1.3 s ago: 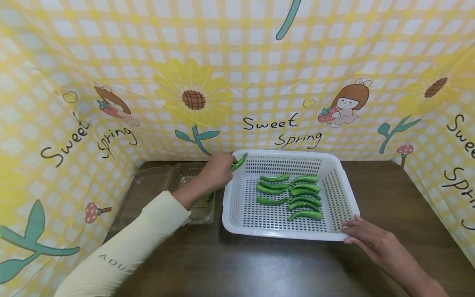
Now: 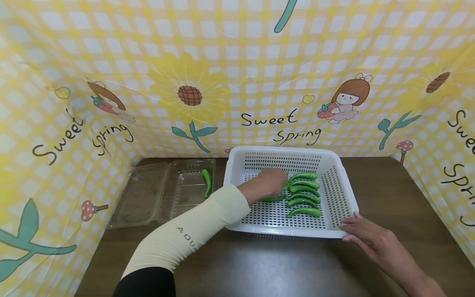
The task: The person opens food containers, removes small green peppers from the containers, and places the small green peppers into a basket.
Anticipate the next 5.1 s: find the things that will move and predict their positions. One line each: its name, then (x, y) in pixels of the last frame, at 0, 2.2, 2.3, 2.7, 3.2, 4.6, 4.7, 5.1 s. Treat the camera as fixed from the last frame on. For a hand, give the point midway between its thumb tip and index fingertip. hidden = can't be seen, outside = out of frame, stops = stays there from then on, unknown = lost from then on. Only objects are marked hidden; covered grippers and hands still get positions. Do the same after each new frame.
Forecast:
small green pepper: (208, 182) (208, 182) (208, 182) (203, 188) (200, 191) (283, 177) (283, 181) hidden
left hand: (270, 186) (204, 167) unknown

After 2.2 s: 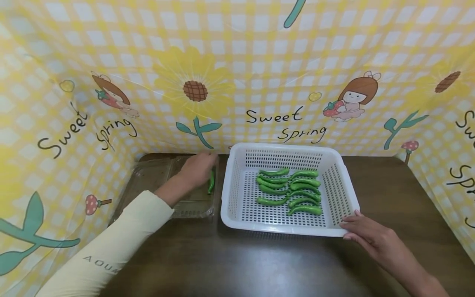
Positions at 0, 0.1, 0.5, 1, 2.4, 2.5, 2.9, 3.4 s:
small green pepper: (212, 181) (212, 181) (211, 185) (207, 188) (292, 175) (292, 180) hidden hidden

